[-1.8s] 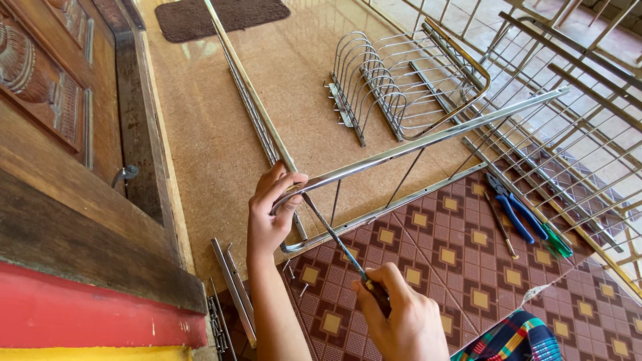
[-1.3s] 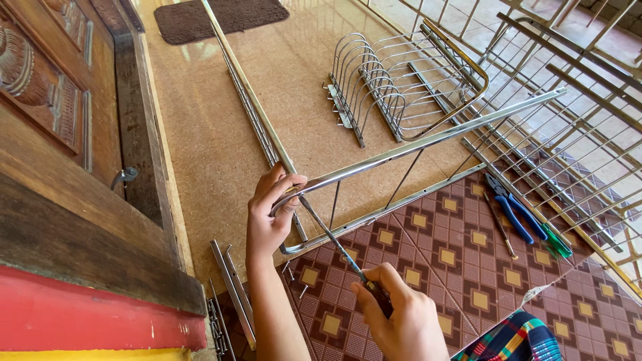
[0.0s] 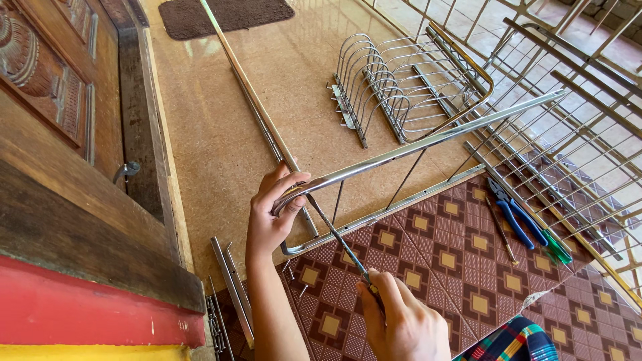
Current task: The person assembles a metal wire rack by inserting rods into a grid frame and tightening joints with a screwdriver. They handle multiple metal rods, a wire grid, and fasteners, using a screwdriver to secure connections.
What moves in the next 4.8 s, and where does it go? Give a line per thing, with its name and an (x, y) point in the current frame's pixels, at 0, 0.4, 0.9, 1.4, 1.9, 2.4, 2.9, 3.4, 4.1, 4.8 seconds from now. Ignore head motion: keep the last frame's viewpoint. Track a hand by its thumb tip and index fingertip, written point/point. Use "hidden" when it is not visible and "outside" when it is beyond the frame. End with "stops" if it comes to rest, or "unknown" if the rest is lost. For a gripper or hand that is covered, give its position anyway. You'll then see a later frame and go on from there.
screwdriver with dark amber handle: (358, 264) (357, 264) (350, 263) (381, 258) (439, 249) (444, 254) stops
U-shaped chrome side frame: (404, 180) (404, 179) (404, 182) (406, 182) (411, 175) (414, 174) (415, 173) (418, 171) (419, 179) (415, 178)
chrome wire grid shelf: (256, 110) (255, 110) (256, 106) (258, 107) (267, 112) (274, 115) (272, 111) (277, 117) (270, 104) (266, 107)
left hand: (305, 199)/(304, 176) (304, 199)/(306, 177) (303, 199)/(306, 180) (306, 198)/(307, 181) (307, 194)/(301, 176) (309, 194)/(291, 159) (306, 200)/(281, 157) (298, 214)/(298, 166) (297, 211)/(286, 174) (287, 213)/(295, 196)
right hand: (364, 288)/(373, 274) (363, 289)/(371, 275) (355, 286)/(360, 289) (386, 277)/(388, 272) (436, 255)/(443, 248) (379, 233)/(378, 217) (382, 235)/(378, 216) (386, 238)/(378, 215) (387, 237)/(383, 228) (395, 234)/(393, 230)

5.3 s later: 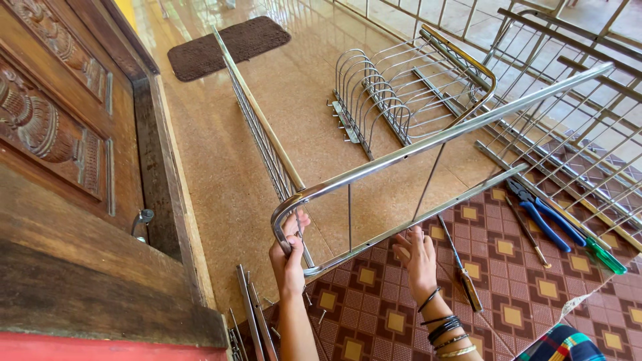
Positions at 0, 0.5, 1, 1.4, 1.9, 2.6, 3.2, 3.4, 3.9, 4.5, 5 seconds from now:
U-shaped chrome side frame: (428, 183) (436, 136) (440, 107) (358, 120) (327, 134) (316, 73) (329, 98) (319, 151) (340, 118) (385, 12) (365, 51)
chrome wire grid shelf: (261, 135) (257, 141) (296, 155) (319, 162) (322, 170) (329, 159) (372, 148) (377, 151) (421, 122) (528, 41) (531, 63)
left hand: (293, 234)/(299, 213) (288, 242)/(303, 206) (319, 249)/(334, 210) (337, 241)/(344, 212) (346, 242)/(345, 215) (321, 292)/(353, 243) (322, 238)/(307, 206) (350, 242)/(332, 207) (380, 241)/(397, 229) (433, 187)/(456, 190) (418, 187)/(428, 194)
right hand: (417, 232)/(410, 234) (408, 214)/(410, 220) (449, 191)/(457, 200) (440, 166)/(451, 176) (409, 191)/(412, 195) (439, 153)/(446, 180) (479, 128)/(472, 153) (475, 144)/(472, 160) (543, 107)/(533, 129) outside (620, 43)/(636, 74)

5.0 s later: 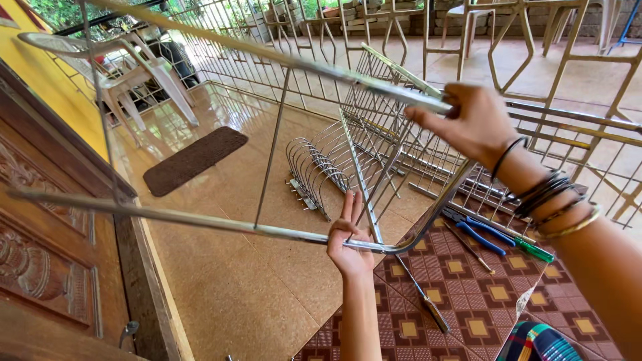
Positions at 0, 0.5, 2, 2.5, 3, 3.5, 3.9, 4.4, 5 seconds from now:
U-shaped chrome side frame: (272, 147) (266, 257) (278, 272) (272, 270) (275, 268) stops
chrome wire grid shelf: (381, 130) (355, 141) (343, 161) (338, 153) stops
small silver screw: hidden hidden hidden hidden (402, 250) (368, 240) (370, 241) (368, 241) (365, 239)
left hand: (347, 229)/(353, 233) (348, 258)/(352, 267) (365, 250)/(360, 218) (358, 250)/(368, 209) (359, 246)/(365, 210) (359, 243)/(362, 206) stops
right hand: (414, 115)/(442, 125) (339, 219)/(376, 194) (389, 236)/(388, 226) (386, 243)/(390, 227) (406, 250)/(403, 247) (373, 246)/(369, 249) (372, 245)/(368, 247) (370, 237)/(371, 244) (369, 240)/(375, 238)

